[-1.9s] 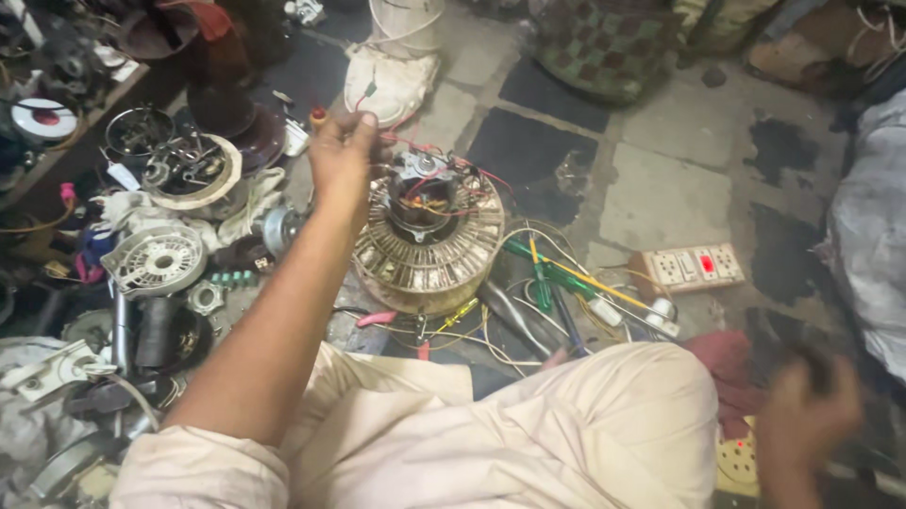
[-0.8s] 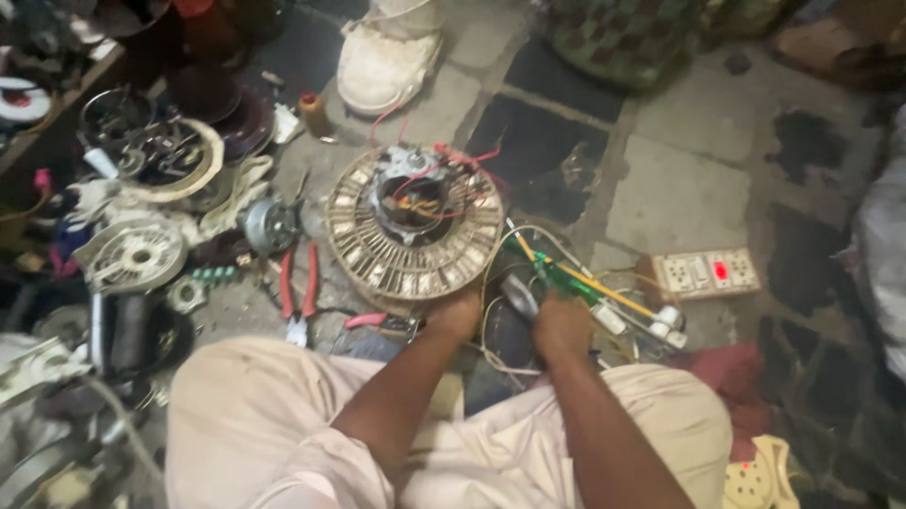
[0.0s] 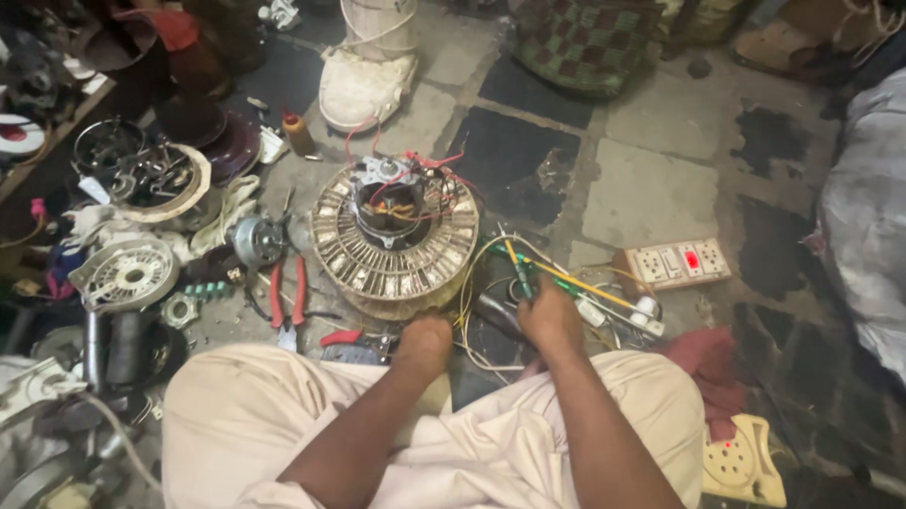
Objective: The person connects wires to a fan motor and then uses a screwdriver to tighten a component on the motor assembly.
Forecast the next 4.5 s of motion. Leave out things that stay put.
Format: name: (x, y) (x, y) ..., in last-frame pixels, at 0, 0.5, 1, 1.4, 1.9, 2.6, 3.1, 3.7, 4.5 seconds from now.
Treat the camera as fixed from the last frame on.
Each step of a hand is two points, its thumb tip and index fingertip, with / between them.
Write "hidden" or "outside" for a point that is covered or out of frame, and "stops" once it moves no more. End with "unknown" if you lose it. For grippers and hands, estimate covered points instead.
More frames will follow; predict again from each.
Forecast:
black cable with two tan lead ends: hidden (522, 290) (439, 331) (466, 287) (605, 191) (547, 175) (532, 168) (540, 167) (530, 173)
thin yellow test wire: (470, 332) (529, 287) (449, 336) (442, 299) (445, 314) stops
left hand: (436, 338)/(441, 332) (465, 315)/(473, 299) (391, 328)/(393, 318) (462, 388)/(477, 372) (466, 151)/(461, 132) (433, 150)/(442, 153) (434, 157)/(442, 164) (430, 161)/(433, 157) (433, 163)/(436, 147)
right hand: (524, 301)/(536, 278) (604, 244)/(583, 249) (511, 323)/(512, 253) (473, 286)/(457, 286) (588, 197)/(580, 181) (516, 177)/(517, 164) (501, 174)/(510, 163) (508, 177)/(517, 162) (512, 179)/(509, 170)

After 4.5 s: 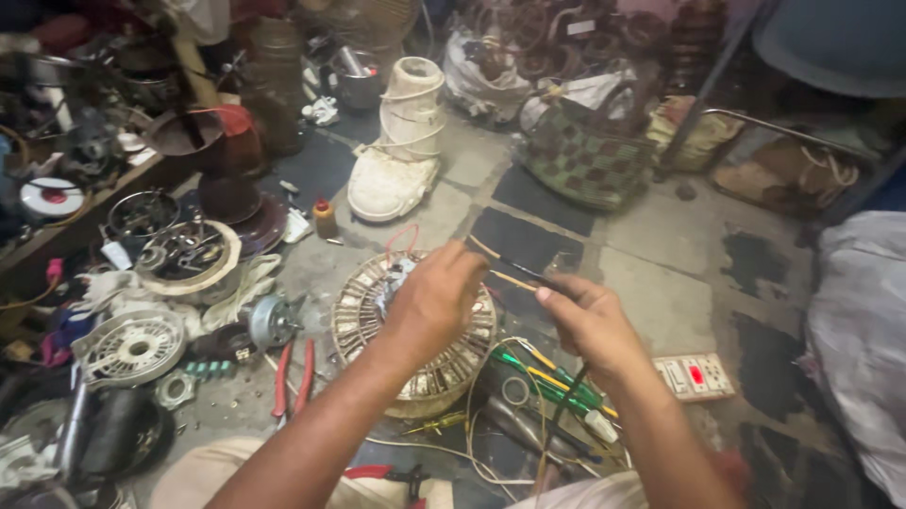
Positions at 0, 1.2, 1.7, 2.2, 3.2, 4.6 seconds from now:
black cable with two tan lead ends: (561, 291) (492, 270) (504, 274) (510, 276) (525, 281) (528, 296)
right hand: (544, 296)/(538, 284) (531, 291)/(530, 286) (527, 289)/(522, 288) (518, 288)/(515, 286) (509, 279)/(503, 270) (492, 267)/(484, 267)

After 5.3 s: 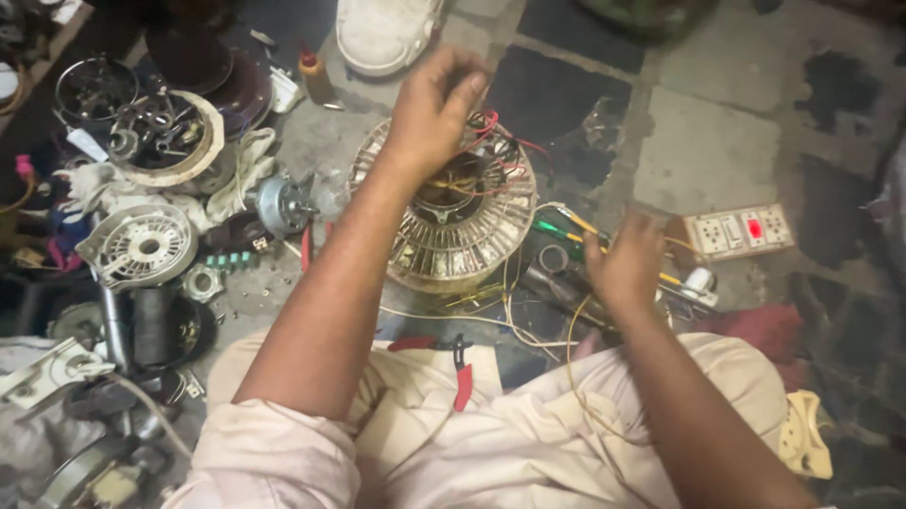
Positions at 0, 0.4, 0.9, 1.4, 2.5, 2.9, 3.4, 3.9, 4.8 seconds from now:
thin yellow test wire: (573, 353) (573, 353) (573, 353) (593, 318) (537, 128) (535, 116) (532, 113) (522, 105) (517, 137)
left hand: (482, 83)/(483, 75) (499, 82)/(499, 75) (498, 90)/(491, 83) (497, 92)/(494, 86) (485, 80)/(491, 77) (483, 77)/(493, 77) (485, 82)/(495, 82) (486, 83)/(495, 83) (478, 84)/(487, 86)
right hand: (593, 236)/(610, 219) (490, 310)/(485, 297) (494, 313)/(483, 295) (477, 317)/(481, 304) (528, 80)/(518, 44) (531, 110)/(519, 84) (527, 110)/(510, 95) (527, 111)/(513, 97) (513, 108)/(486, 119)

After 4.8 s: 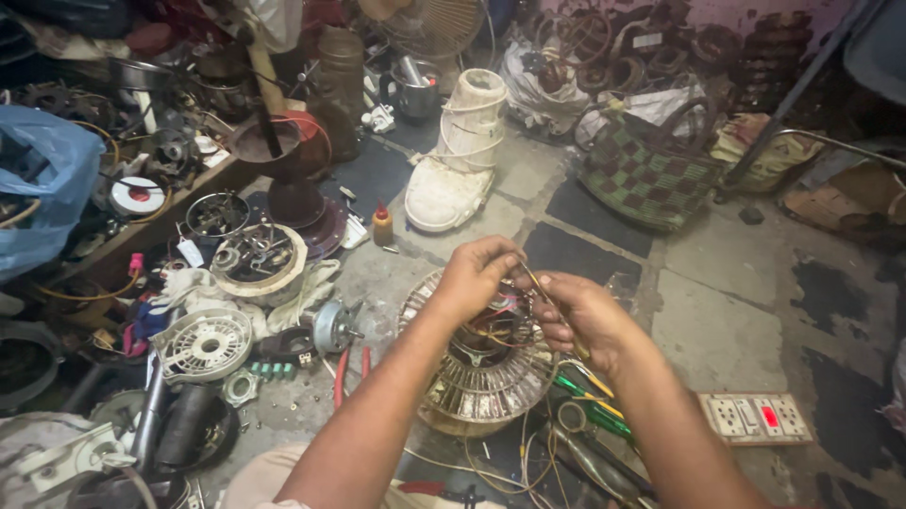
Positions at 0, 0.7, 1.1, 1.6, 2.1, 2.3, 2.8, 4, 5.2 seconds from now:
black cable with two tan lead ends: hidden hidden hidden hidden hidden hidden (599, 269) (592, 294) (575, 295)
thin yellow test wire: (559, 314) (538, 280) (541, 282) (651, 369) (527, 435) stops
left hand: (515, 258)/(522, 260) (512, 259)/(517, 260) (514, 259)/(520, 259) (510, 258)/(511, 261) (504, 244)/(508, 245) (499, 239)/(506, 238) (504, 249)/(508, 247) (516, 267)/(514, 263) (518, 259)/(521, 264)
right hand: (541, 280)/(520, 285) (535, 274)/(525, 269) (540, 274)/(519, 281) (628, 364)/(628, 359) (552, 332)/(558, 329) (535, 327)/(548, 331) (588, 268)/(590, 260) (549, 276)/(544, 269) (544, 272)/(542, 272)

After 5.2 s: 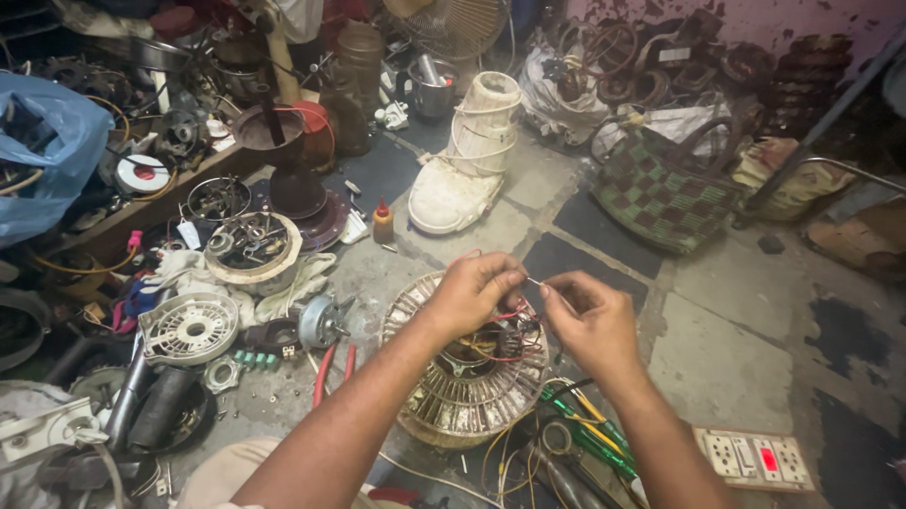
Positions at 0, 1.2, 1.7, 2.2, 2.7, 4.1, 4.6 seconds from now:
black cable with two tan lead ends: (578, 318) (570, 325) (572, 332) (575, 334) (584, 476) stops
thin yellow test wire: (503, 460) (503, 460) (503, 460) (503, 460) (678, 399) (570, 343) (562, 343)
left hand: (518, 276)/(522, 281) (513, 280)/(515, 284) (513, 284)/(517, 287) (516, 283)/(517, 285) (495, 253)/(489, 225) (508, 337)/(516, 332) (509, 343)/(513, 336)
right hand: (545, 292)/(543, 292) (537, 292)/(537, 298) (534, 294)/(538, 302) (539, 293)/(539, 298) (664, 371)/(662, 349) (563, 351)/(553, 337) (555, 355)/(547, 342)

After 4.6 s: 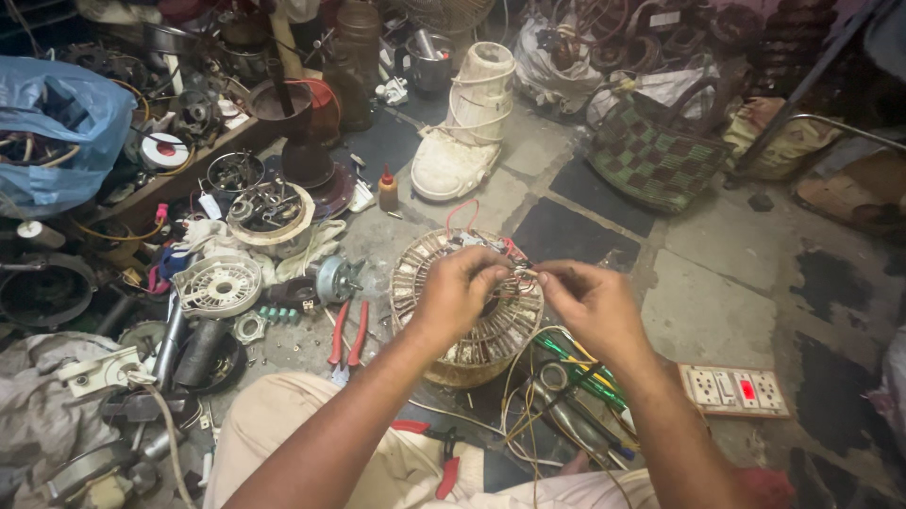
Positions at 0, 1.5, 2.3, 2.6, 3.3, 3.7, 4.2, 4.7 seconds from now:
black cable with two tan lead ends: (569, 378) (569, 378) (481, 319) (476, 322) (491, 305) (486, 305) (505, 292) (531, 304)
thin yellow test wire: (552, 280) (525, 393) (525, 287) (530, 289) (543, 328) (544, 339) (532, 334) (502, 395)
left hand: (502, 271)/(506, 266) (483, 266)/(495, 266) (488, 271)/(499, 266) (491, 275)/(498, 271) (492, 282)/(498, 282) (493, 282)/(500, 288) (456, 260)/(473, 273) (458, 258)/(476, 270)
right hand: (543, 279)/(536, 271) (547, 305)/(538, 267) (526, 300)/(514, 270) (531, 307)/(518, 277) (527, 310)/(510, 304) (523, 315)/(506, 309) (514, 290)/(520, 294) (519, 300)/(518, 279)

